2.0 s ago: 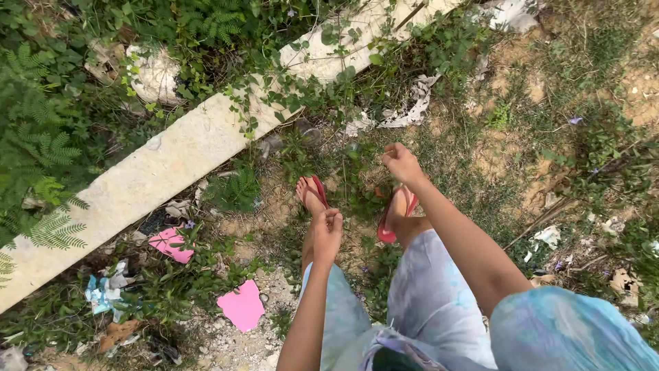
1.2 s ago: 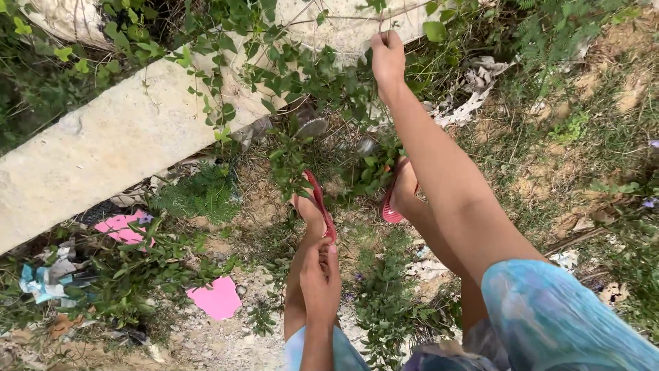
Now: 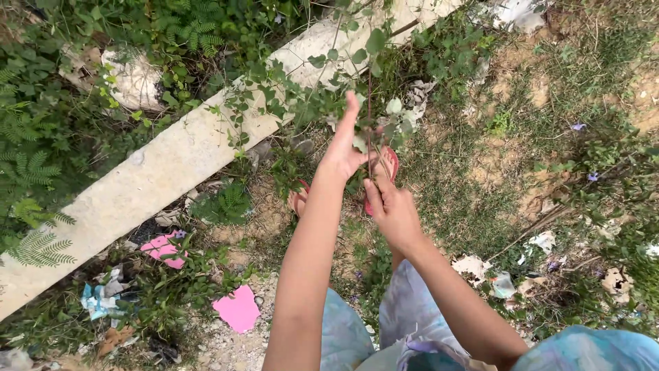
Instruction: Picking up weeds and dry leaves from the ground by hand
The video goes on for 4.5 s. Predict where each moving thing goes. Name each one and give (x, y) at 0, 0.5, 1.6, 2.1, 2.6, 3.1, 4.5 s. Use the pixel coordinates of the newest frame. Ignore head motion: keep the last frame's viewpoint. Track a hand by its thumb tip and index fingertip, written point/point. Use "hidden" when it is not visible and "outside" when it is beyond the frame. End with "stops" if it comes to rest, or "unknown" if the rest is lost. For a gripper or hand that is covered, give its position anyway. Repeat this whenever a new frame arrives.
bunch of leafy green vines: (371, 93) (368, 107) (344, 216) (182, 354) (192, 285) (208, 184) (263, 155)
left hand: (352, 83)/(360, 105) (355, 141)/(370, 155) (333, 294)/(340, 283) (291, 327)/(271, 319) (250, 308)/(251, 313) (270, 209)/(281, 208) (293, 157)/(288, 159)
right hand: (365, 181)/(365, 189) (370, 219)/(365, 224) (351, 170)/(347, 187) (238, 325)/(254, 323) (176, 256)/(171, 253) (279, 116)/(292, 71) (315, 213)/(310, 200)

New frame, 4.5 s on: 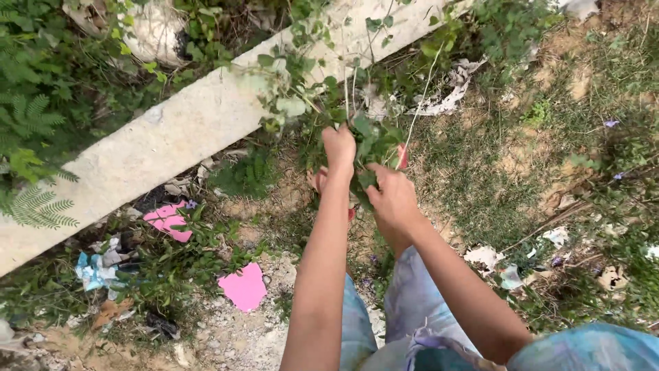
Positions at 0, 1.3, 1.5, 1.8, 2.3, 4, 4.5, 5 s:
bunch of leafy green vines: (335, 113) (490, 149) (453, 162) (428, 78) (462, 55) (200, 145) (266, 94) (273, 106)
left hand: (350, 124)/(339, 128) (523, 231)/(518, 234) (450, 225)/(455, 221) (460, 79)/(419, 76) (491, 115)/(489, 129) (253, 178)/(265, 181) (296, 115)/(308, 118) (300, 130)/(305, 125)
right hand: (373, 187)/(367, 173) (511, 75)/(503, 106) (496, 79)/(492, 99) (453, 91)/(432, 102) (458, 153)/(448, 166) (368, 92)/(381, 81) unknown

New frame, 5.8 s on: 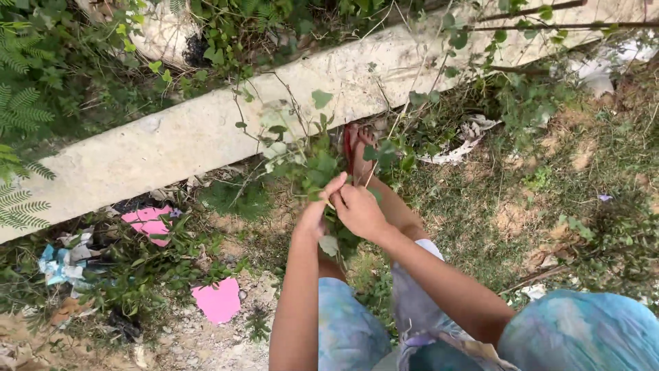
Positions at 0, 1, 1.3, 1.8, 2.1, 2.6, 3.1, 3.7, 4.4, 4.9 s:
bunch of leafy green vines: (314, 170) (383, 181) (328, 162) (345, 185) (360, 191) (373, 209) (356, 199) (404, 252) (306, 282) (280, 322)
left hand: (349, 168)/(332, 183) (383, 215)/(364, 201) (340, 204)/(331, 196) (353, 222)/(353, 220) (374, 235)/(370, 235) (382, 254)/(376, 246) (375, 253)/(373, 252) (417, 321)/(413, 302) (332, 334)/(328, 328) (304, 351)/(289, 334)
right hand: (335, 191)/(346, 209) (358, 250)/(359, 229) (408, 198)/(413, 187) (389, 156)/(382, 155) (405, 149)/(392, 141) (413, 178)/(404, 192) (370, 172)/(364, 180) (405, 242)/(400, 250) (301, 238)/(301, 247) (273, 323)/(269, 332)

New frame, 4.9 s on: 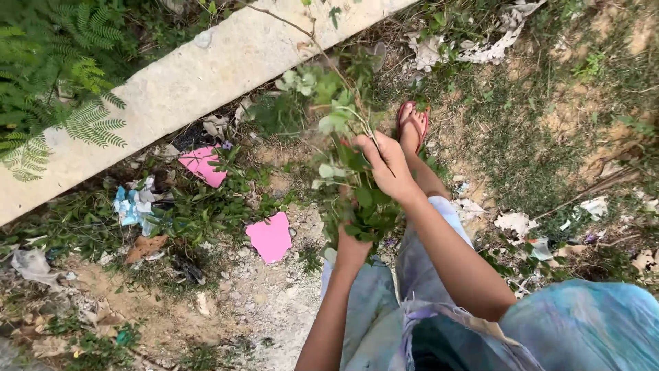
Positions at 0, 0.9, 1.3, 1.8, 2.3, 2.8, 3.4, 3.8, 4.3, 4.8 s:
bunch of leafy green vines: (355, 175) (402, 141) (433, 203) (476, 298) (482, 329) (492, 362) outside outside outside outside
left hand: (374, 225)/(359, 211) (425, 298)/(457, 274) outside outside outside outside outside outside outside outside
right hand: (358, 138)/(355, 152) (598, 337)/(573, 346) outside outside outside outside outside outside outside outside

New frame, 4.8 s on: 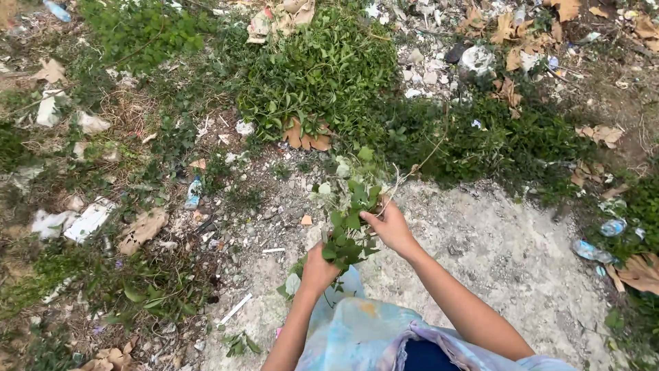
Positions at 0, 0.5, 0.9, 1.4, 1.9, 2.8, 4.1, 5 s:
bunch of leafy green vines: (348, 216) (342, 152) (326, 71) (304, 49) (304, 49) hidden hidden hidden
left hand: (345, 256)/(339, 248) (335, 143)/(326, 135) (325, 46)/(309, 40) outside (243, 55)/(238, 37) outside outside outside
right hand: (364, 213)/(370, 200) (351, 109)/(360, 94) outside outside (266, 36)/(250, 39) (460, 350)/outside outside outside

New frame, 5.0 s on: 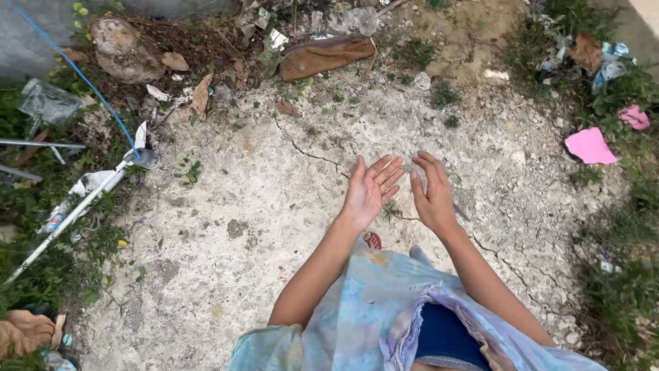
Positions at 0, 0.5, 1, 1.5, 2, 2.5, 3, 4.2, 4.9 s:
left hand: (359, 158)/(391, 157) (378, 67)/(403, 69) (395, 8)/(414, 18) (405, 28)/(406, 37) (400, 70)/(406, 67) (391, 64)/(396, 61) (398, 66)/(396, 68) (403, 70)/(404, 67) (402, 67)/(405, 69)
right hand: (413, 177)/(413, 163) (415, 85)/(415, 72) (441, 42)/(442, 32) (441, 46)/(440, 47) (413, 60)/(411, 60) (407, 61)/(406, 61) (406, 76)/(405, 77) (416, 58)/(413, 59) (416, 67)/(415, 73)

